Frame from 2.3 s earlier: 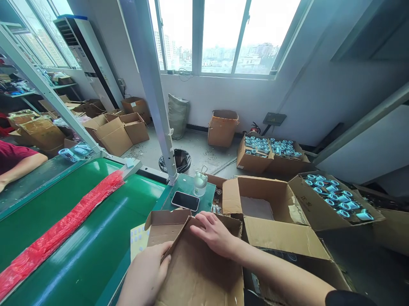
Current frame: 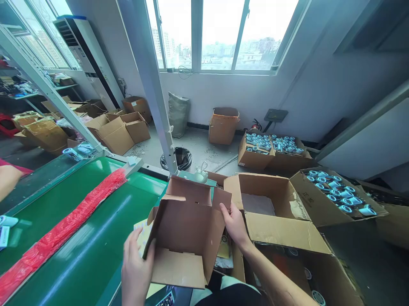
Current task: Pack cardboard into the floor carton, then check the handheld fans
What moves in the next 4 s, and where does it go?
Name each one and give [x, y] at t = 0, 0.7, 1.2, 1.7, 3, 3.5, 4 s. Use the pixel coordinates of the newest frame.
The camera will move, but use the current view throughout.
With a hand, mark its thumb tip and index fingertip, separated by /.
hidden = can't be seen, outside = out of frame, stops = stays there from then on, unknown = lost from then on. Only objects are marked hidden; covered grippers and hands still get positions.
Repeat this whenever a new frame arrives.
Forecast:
small brown die-cut cardboard box: [185, 234] [200, 221] [230, 229] [246, 242] [336, 302] outside [300, 263]
left hand: [151, 242]/[145, 231] [192, 263]/[199, 252] [183, 283]/[191, 252] [216, 231]/[215, 224] [294, 291]/[274, 276] [340, 305]/[309, 283] [276, 259]/[271, 257]
right hand: [222, 203]/[219, 201] [237, 196]/[235, 197] [271, 186]/[266, 182] [284, 191]/[271, 186] outside outside [330, 272]/[331, 263]

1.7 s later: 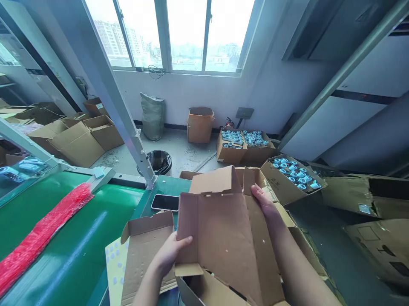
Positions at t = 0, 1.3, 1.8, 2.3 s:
small brown die-cut cardboard box: [224, 242] [302, 272] [331, 273] [275, 244]
left hand: [195, 237]/[195, 229] [271, 274]/[255, 264] [306, 274]/[283, 261] [256, 245]/[253, 245]
right hand: [251, 186]/[241, 182] [335, 274]/[328, 271] [356, 280]/[346, 283] [297, 246]/[297, 237]

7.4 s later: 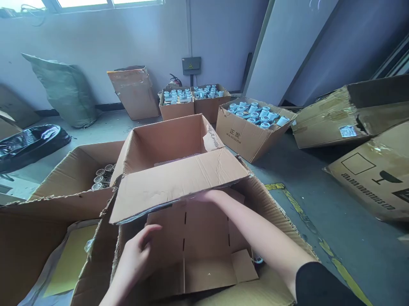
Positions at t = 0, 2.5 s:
left hand: [147, 241]/[159, 228] [148, 246]/[129, 201]

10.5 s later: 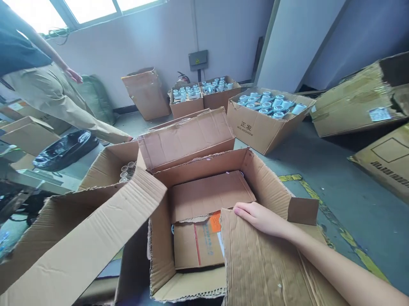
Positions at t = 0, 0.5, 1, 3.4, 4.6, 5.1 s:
small brown die-cut cardboard box: [268, 263] [246, 260] [226, 253] [166, 239] [218, 251] [207, 205]
long corrugated cardboard strip: hidden [109, 217] [115, 210] stops
right hand: [234, 208]/[241, 219] [218, 213]/[226, 224] [211, 190]/[215, 200] [179, 183]/[185, 195] [181, 200]/[186, 203] [200, 159]/[200, 164]

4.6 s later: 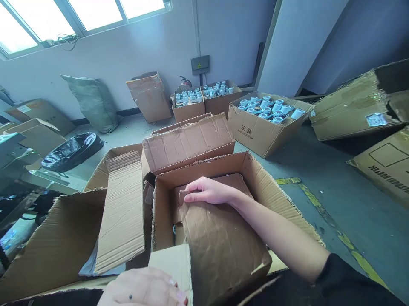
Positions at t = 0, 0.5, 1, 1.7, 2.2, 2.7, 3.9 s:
small brown die-cut cardboard box: [217, 247] [209, 206] [201, 244] [219, 279] [245, 200] [255, 227] [247, 225]
right hand: [185, 200]/[189, 204] [201, 164]/[202, 168] [201, 182]/[201, 186] [186, 249]/[196, 250] [234, 171]/[233, 175] [240, 205]/[232, 201] [273, 247]/[244, 220]

